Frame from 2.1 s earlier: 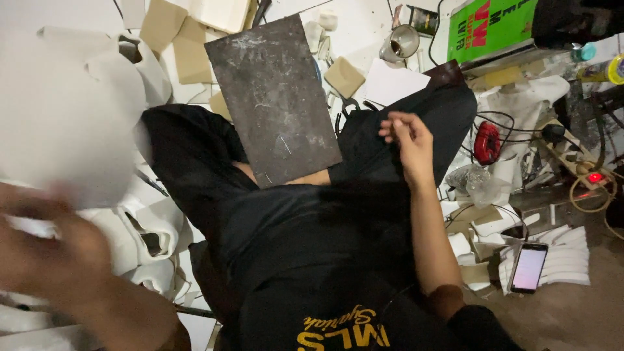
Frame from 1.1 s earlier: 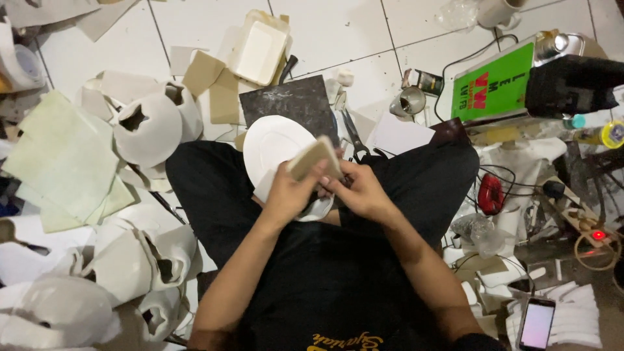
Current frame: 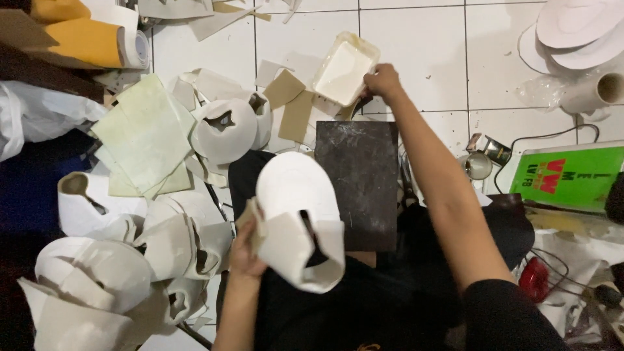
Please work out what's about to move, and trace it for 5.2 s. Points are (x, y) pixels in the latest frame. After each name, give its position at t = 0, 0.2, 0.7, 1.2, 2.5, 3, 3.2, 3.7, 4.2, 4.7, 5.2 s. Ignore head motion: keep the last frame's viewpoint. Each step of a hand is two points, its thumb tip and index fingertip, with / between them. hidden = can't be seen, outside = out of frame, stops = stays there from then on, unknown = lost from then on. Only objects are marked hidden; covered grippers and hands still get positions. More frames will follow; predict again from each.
white shoe upper: (300, 220) (265, 255) (309, 273) (290, 263) (290, 263) (290, 263) (292, 251) (284, 248) (274, 200) (275, 184) (295, 176)
tan foam glue applicator pad: (253, 222) (217, 244) (265, 237) (245, 240) (331, 278) (371, 218) (374, 187) (372, 186) (368, 204) (373, 213) (407, 203)
rectangular plastic tray of white glue: (346, 69) (353, 75) (374, 187) (374, 193) (370, 230) stops
left hand: (255, 218)/(261, 208) (217, 236)/(228, 230) (264, 234)/(274, 232) (254, 232)/(250, 225) (335, 273)/(344, 260) (268, 266)/(246, 246) (272, 258)/(258, 250) (265, 254)/(276, 232) (270, 205)/(279, 178) (273, 190)/(284, 166) (291, 173)/(311, 151)
right hand: (364, 81)/(368, 76) (381, 82)/(377, 81) (397, 180)/(398, 175) (396, 188)/(402, 181) (337, 280)/(336, 268) (371, 221)/(373, 211) (382, 188)/(385, 185) (375, 188)/(382, 186) (376, 204)/(381, 198) (373, 217)/(378, 214) (404, 199)/(414, 194)

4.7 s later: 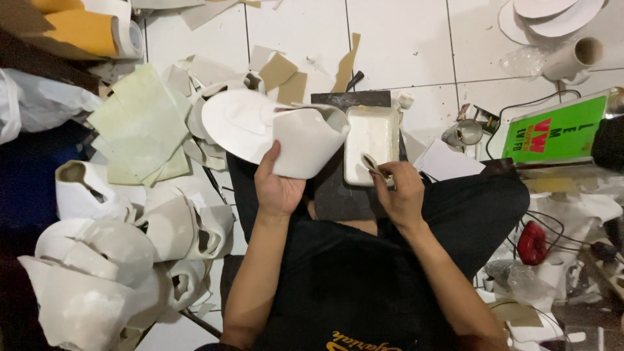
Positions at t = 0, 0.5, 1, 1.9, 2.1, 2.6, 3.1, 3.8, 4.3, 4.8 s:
white shoe upper: (277, 134) (295, 125) (322, 128) (325, 129) (332, 129) (329, 138) (321, 143) (318, 153) (336, 139) (334, 150)
tan foam glue applicator pad: (372, 166) (404, 143) (364, 119) (357, 129) (370, 108) (389, 131) (389, 141) (370, 138) (362, 165) (369, 131)
left hand: (274, 144)/(284, 122) (291, 125)/(309, 104) (311, 133)/(341, 112) (316, 131)/(355, 114) (317, 128)/(355, 110) (293, 128)/(331, 103) (303, 137)/(338, 107) (305, 158)/(346, 127) (295, 145)/(339, 114) (296, 142)/(355, 113)
right hand: (373, 175)/(377, 171) (402, 147)/(410, 140) (376, 119)/(378, 108) (367, 141)/(368, 135) (377, 134)/(378, 130) (388, 156)/(387, 151) (393, 146)/(392, 140) (381, 147)/(382, 135) (373, 167)/(365, 157) (371, 158)/(367, 152)

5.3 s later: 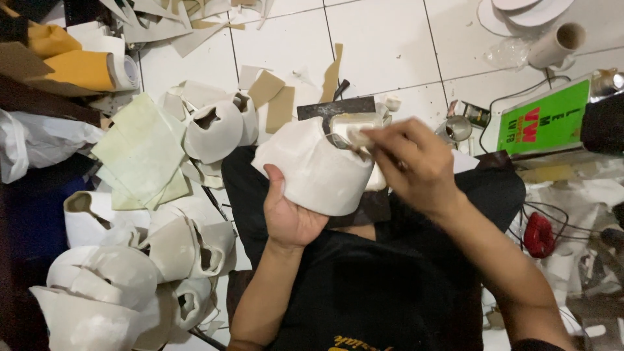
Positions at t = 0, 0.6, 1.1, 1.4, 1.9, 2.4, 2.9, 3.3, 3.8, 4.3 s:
white shoe upper: (314, 168) (296, 164) (248, 156) (239, 156) (256, 160) (306, 157) (306, 152) (308, 170) (313, 148) (318, 174)
tan foam glue applicator pad: (359, 137) (319, 197) (375, 115) (350, 137) (367, 139) (345, 146) (318, 176) (350, 141) (308, 195) (341, 184)
left hand: (267, 166)/(308, 136) (263, 169)/(302, 136) (270, 191)/(242, 138) (260, 176)/(234, 136) (250, 172)/(248, 121) (276, 164)/(302, 128) (274, 165)/(314, 126) (263, 165)/(300, 129) (283, 166)/(326, 139) (278, 167)/(315, 139)
right hand: (366, 153)/(364, 144) (332, 194)/(327, 183) (382, 123)/(387, 118) (353, 142)/(359, 138) (363, 144)/(371, 140) (359, 146)/(363, 136) (334, 169)/(330, 167) (360, 144)/(354, 137) (326, 186)/(325, 181) (356, 181)/(355, 174)

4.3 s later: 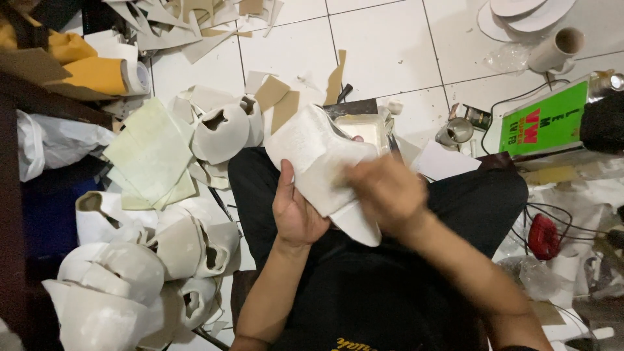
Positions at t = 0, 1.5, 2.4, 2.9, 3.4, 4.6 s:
white shoe upper: (320, 171) (318, 137) (330, 129) (308, 135) (288, 118) (208, 50)
tan foam glue applicator pad: (341, 177) (318, 181) (349, 146) (349, 127) (303, 171) (383, 115)
left hand: (281, 164)/(317, 137) (277, 151)/(316, 124) (292, 151)/(332, 124) (293, 148)/(306, 115) (259, 151)/(307, 119) (200, 78)/(205, 79)
right hand: (355, 175)/(355, 168) (344, 173)/(339, 168) (353, 158)/(351, 151) (357, 135)/(347, 128) (323, 164)/(309, 158) (386, 113)/(388, 109)

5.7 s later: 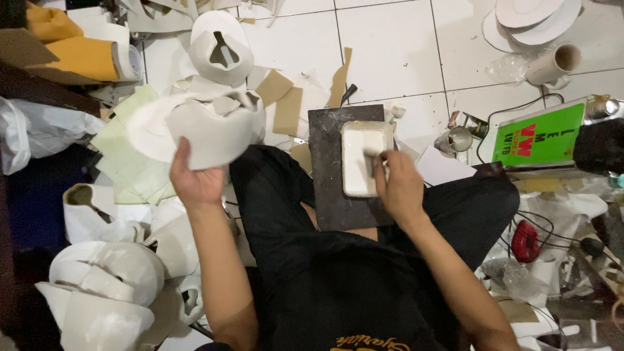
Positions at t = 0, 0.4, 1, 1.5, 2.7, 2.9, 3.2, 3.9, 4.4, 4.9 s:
white shoe upper: (195, 130) (263, 146) (306, 146) (315, 151) (320, 156) (320, 151) (328, 159) (334, 154) (328, 153) (337, 160)
tan foam glue applicator pad: (372, 155) (367, 181) (347, 162) (357, 139) (372, 161) (378, 149) (371, 145) (378, 139) (363, 177) (381, 114)
left hand: (184, 137)/(184, 120) (255, 149)/(263, 124) (313, 157)/(330, 134) (304, 155)/(339, 137) (283, 154)/(321, 122) (282, 153)/(322, 119) (298, 160)/(350, 133) (316, 162)/(355, 141) (298, 160)/(339, 129) (307, 172)/(348, 146)
right hand: (376, 162)/(381, 160) (369, 188)/(374, 180) (358, 164)/(362, 150) (365, 153)/(363, 149) (376, 166)/(377, 162) (378, 175)/(380, 174) (374, 155)/(375, 153) (382, 150)/(387, 150) (371, 176)/(371, 176) (388, 124)/(390, 118)

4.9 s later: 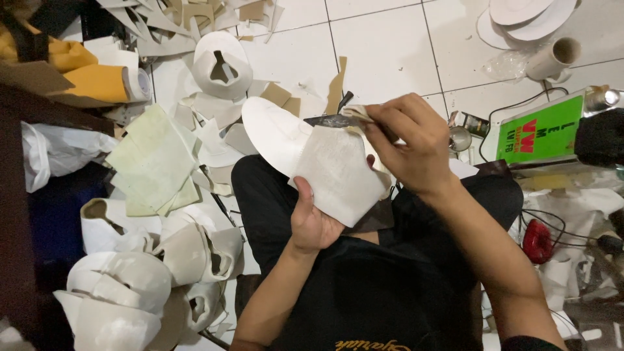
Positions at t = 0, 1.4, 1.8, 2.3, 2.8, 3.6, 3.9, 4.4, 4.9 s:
white shoe upper: (317, 161) (314, 168) (312, 165) (309, 165) (303, 163) (316, 164) (323, 174) (312, 174) (276, 179)
tan foam glue applicator pad: (356, 114) (354, 142) (328, 189) (350, 160) (315, 183) (323, 193) (354, 149) (348, 161) (355, 150)
left hand: (292, 175)/(332, 147) (281, 167)/(321, 137) (279, 169)/(317, 139) (284, 166)/(311, 137) (279, 166)/(310, 135) (303, 176)/(322, 141) (301, 179)/(316, 154) (271, 172)/(300, 144) (243, 171)/(256, 147)
right hand: (364, 123)/(364, 117) (356, 180)/(355, 174) (343, 190)/(341, 188) (367, 153)/(368, 156) (325, 178)/(324, 174) (337, 192)/(333, 182) (351, 166)/(355, 163) (353, 171)/(357, 169) (363, 156)/(362, 150)

